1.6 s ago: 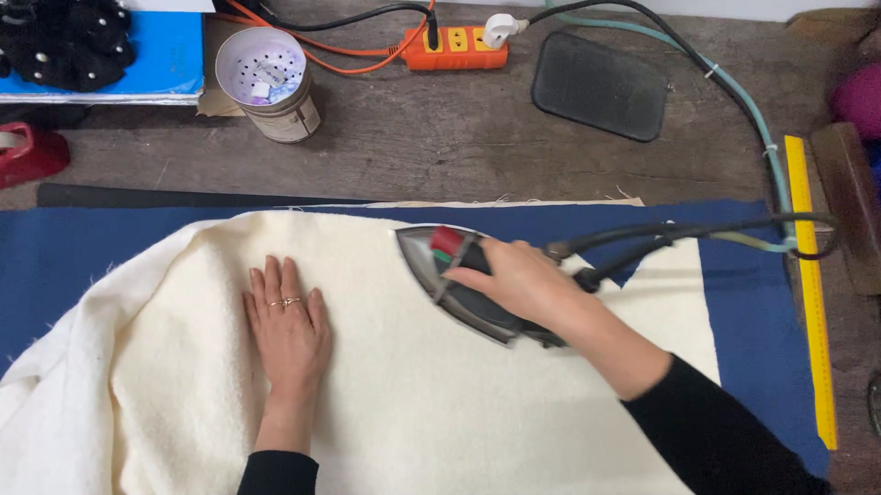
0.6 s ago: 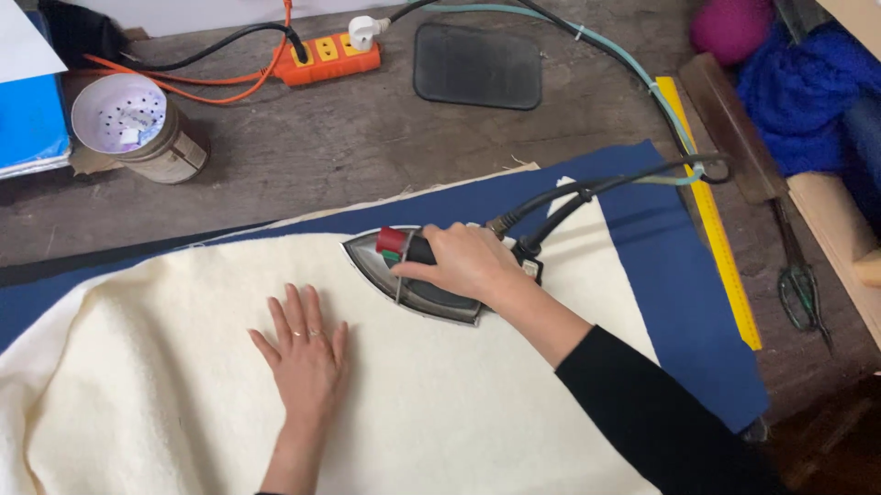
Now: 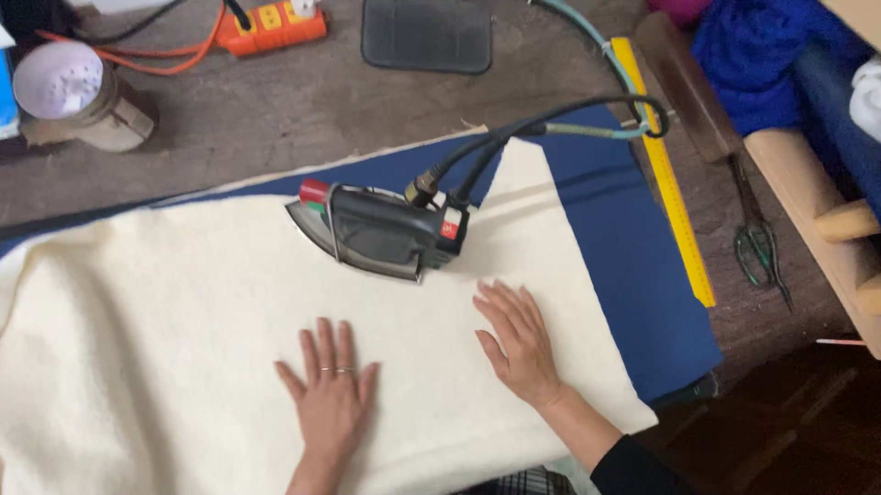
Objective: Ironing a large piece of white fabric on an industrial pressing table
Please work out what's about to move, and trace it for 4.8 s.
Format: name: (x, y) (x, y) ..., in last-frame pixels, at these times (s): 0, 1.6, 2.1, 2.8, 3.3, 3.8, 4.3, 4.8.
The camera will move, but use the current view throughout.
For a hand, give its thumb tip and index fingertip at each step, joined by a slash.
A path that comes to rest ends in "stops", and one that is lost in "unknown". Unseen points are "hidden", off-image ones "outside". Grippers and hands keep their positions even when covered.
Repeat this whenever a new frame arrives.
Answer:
black and silver steam iron: (381, 231) (381, 231) (381, 231) (381, 231) (374, 236) (343, 262) (337, 236) (475, 234)
right hand: (479, 330)/(474, 302) (534, 414)/(542, 362) (533, 413)/(543, 362) (477, 286)/(475, 256) (324, 217)/(358, 214) (295, 274)/(340, 250) (281, 223)/(325, 202) (450, 216)/(485, 198)

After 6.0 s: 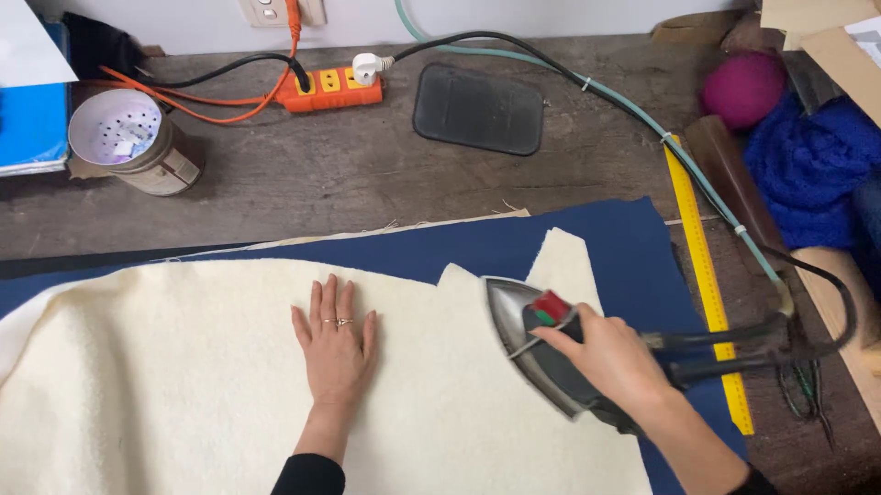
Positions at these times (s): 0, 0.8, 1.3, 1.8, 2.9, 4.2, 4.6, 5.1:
black and silver steam iron: (560, 351) (607, 281) (608, 286) (612, 290) (615, 304) (624, 331) (613, 427) (496, 442)
left hand: (375, 316)/(350, 286) (381, 309)/(360, 283) (381, 309)/(360, 284) (373, 376)/(345, 335) (312, 471)/(277, 434) (402, 376)/(375, 335) (399, 381)/(372, 342) (321, 405)/(305, 367)
right hand: (540, 332)/(578, 321) (597, 238)/(612, 258) (596, 242)/(604, 263) (608, 256)/(631, 255) (637, 364)/(676, 307) (616, 308)/(640, 328) (606, 434)/(624, 405) (465, 484)/(512, 441)

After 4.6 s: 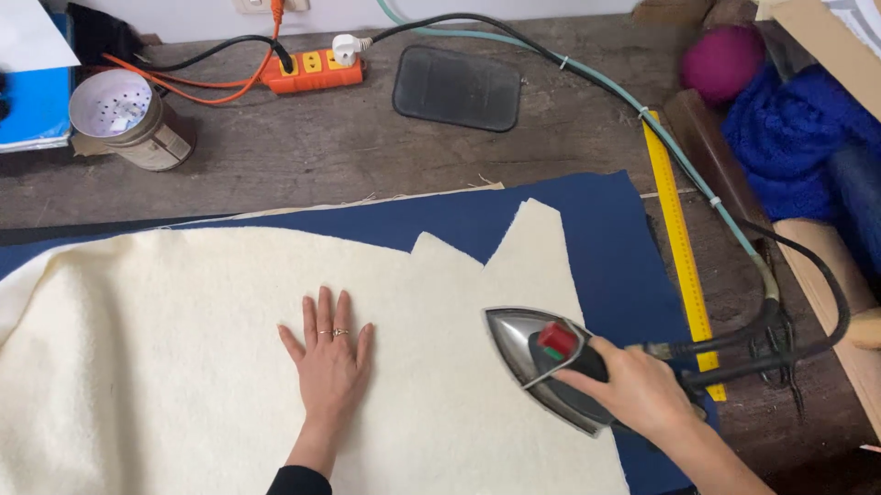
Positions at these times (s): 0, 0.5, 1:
black and silver steam iron: (567, 370) (451, 378) (416, 399)
left hand: (368, 329)/(343, 293) (293, 347)/(279, 313) (257, 392)/(224, 357)
right hand: (558, 374)/(581, 352) (418, 412)/(466, 377) (378, 443)/(426, 397)

